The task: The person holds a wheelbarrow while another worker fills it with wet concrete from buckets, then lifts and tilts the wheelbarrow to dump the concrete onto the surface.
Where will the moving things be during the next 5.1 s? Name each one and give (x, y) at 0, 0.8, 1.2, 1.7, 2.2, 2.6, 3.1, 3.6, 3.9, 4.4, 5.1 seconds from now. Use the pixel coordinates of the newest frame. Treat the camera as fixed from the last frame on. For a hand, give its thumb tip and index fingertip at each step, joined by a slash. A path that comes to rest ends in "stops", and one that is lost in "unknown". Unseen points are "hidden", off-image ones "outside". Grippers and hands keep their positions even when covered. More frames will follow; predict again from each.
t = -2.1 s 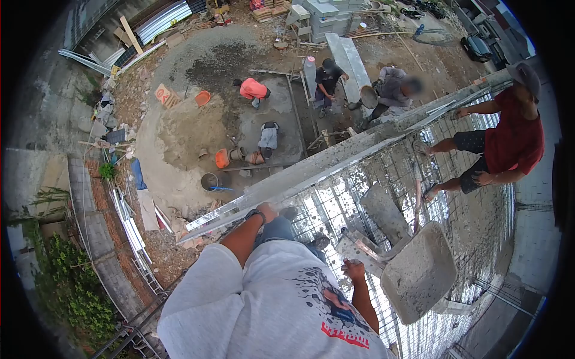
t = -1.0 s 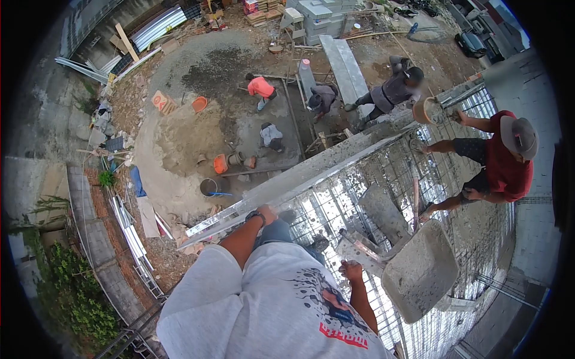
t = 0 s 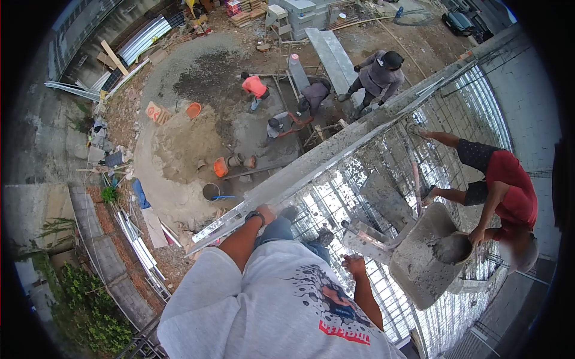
left hand: (277, 218)/(275, 213) (275, 217)/(276, 213) (272, 220)/(274, 218) (275, 218)/(274, 217) (275, 217)/(273, 215) (276, 214)/(272, 213) (276, 214)/(274, 212) (281, 212)/(281, 210) stops
right hand: (345, 257)/(345, 260) (345, 259)/(345, 261) (347, 255)/(348, 258) (347, 256)/(347, 259) (348, 254)/(349, 258) (345, 255)/(347, 258) (345, 258)/(344, 263) (346, 266)/(343, 274) (341, 266)/(339, 268) (339, 270)/(335, 276) (345, 270)/(343, 273)

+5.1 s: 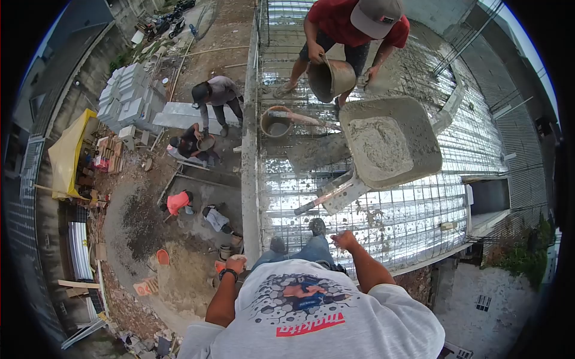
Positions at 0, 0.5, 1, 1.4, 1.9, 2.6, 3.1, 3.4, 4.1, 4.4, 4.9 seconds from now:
right hand: (331, 239)/(335, 241) (330, 235)/(333, 238) (326, 232)/(331, 236) (328, 233)/(334, 234) (326, 231)/(330, 235) (331, 237)/(331, 235) (327, 236)/(335, 243) (329, 239)/(338, 241) (331, 234)/(335, 237) (328, 228)/(330, 231) (328, 234)/(331, 236)

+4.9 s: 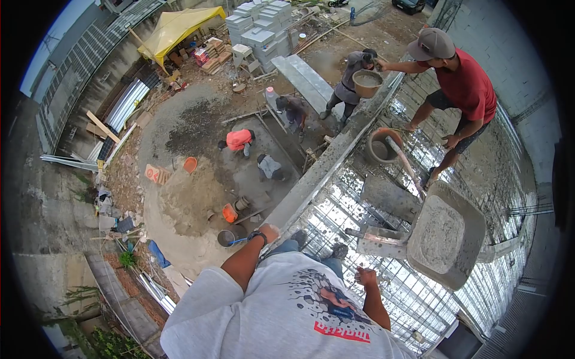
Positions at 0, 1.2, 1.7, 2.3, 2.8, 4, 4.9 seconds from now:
right hand: (358, 268)/(358, 271) (354, 271)/(354, 274) (349, 274)/(349, 272) (353, 280)/(353, 276) (360, 269)/(359, 272) (353, 277)/(353, 276) (352, 276)/(351, 274)

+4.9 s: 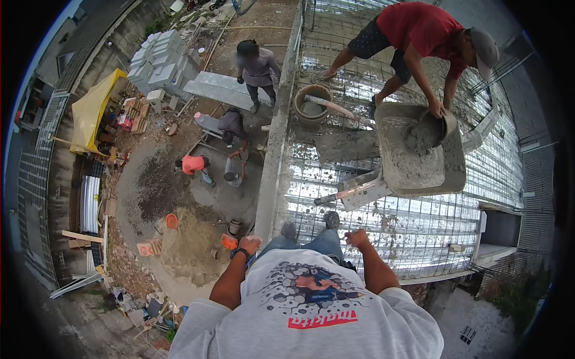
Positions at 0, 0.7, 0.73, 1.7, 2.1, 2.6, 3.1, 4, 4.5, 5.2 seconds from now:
concrete-coated wheelbarrow: (416, 151) (416, 151) (416, 151) (412, 147) (409, 149) (408, 149) (411, 147) (417, 149) (421, 145) (436, 145)
left hand: (260, 241)/(261, 241) (265, 234)/(266, 234) (267, 233)/(267, 233) (323, 188)/(319, 188) (302, 168)/(299, 163) (316, 110)/(323, 96) (318, 113)/(322, 97) (319, 115)/(321, 96) (332, 109)/(324, 105) (333, 110)/(325, 105)
right hand: (345, 239)/(344, 237) (352, 223)/(352, 229) (352, 222)/(353, 227) (337, 188)/(334, 193) (335, 196)/(334, 202) (334, 196)/(335, 203) (342, 187)/(341, 194) (340, 189)/(329, 194) (328, 196)/(318, 201) (366, 195)/(351, 208)

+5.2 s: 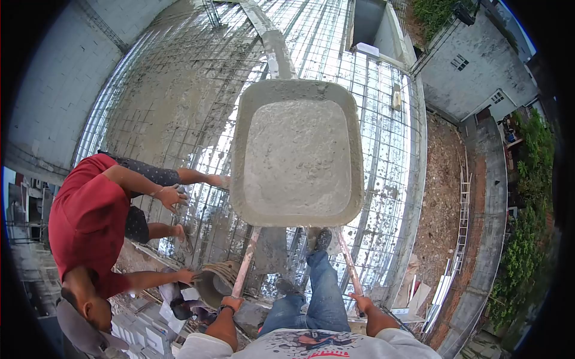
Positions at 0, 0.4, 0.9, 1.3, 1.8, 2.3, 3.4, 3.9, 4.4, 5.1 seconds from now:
concrete-coated wheelbarrow: (296, 156) (301, 127) (295, 78) (284, 35) (276, 7) outside outside outside outside outside
left hand: (243, 300)/(234, 301) (261, 285)/(256, 284) (265, 215)/(263, 216) (255, 116)/(245, 135) (245, 54)/(240, 70) (245, 26)/(242, 37) outside outside outside outside
right hand: (349, 295)/(356, 302) (375, 255)/(380, 264) (377, 170)/(384, 182) (358, 87)/(368, 100) (338, 30)/(344, 40) (320, 5)/(326, 9) outside outside outside outside

